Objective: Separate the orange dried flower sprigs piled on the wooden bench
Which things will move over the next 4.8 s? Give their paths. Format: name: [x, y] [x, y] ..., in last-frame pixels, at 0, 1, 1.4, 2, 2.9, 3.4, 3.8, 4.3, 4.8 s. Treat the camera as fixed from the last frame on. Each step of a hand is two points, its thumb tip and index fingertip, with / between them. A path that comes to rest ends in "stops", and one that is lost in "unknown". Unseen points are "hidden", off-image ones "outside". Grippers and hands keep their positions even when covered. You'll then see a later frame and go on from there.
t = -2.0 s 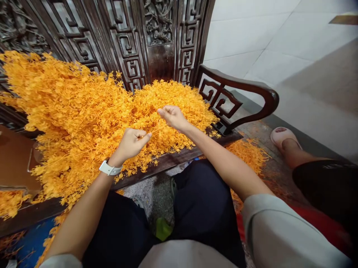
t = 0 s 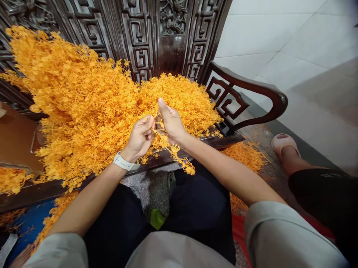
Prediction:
orange dried flower sprig: [171, 145] [165, 130] [164, 141] [150, 168] [147, 123] [154, 120] [150, 124] [136, 117] [146, 119]
left hand: [156, 115]/[150, 127] [143, 106]/[141, 118] [151, 114]/[150, 126] [165, 128]/[160, 138] [145, 112]/[147, 114] [155, 118]/[152, 119] [155, 119]/[152, 126] [130, 104]/[131, 115] [139, 106]/[140, 115]
right hand: [160, 92]/[163, 115] [181, 87]/[170, 102] [169, 99]/[167, 108] [182, 91]/[184, 96] [161, 117]/[160, 120] [157, 112]/[161, 123] [150, 123]/[162, 132] [160, 110]/[153, 108] [148, 121]/[153, 123]

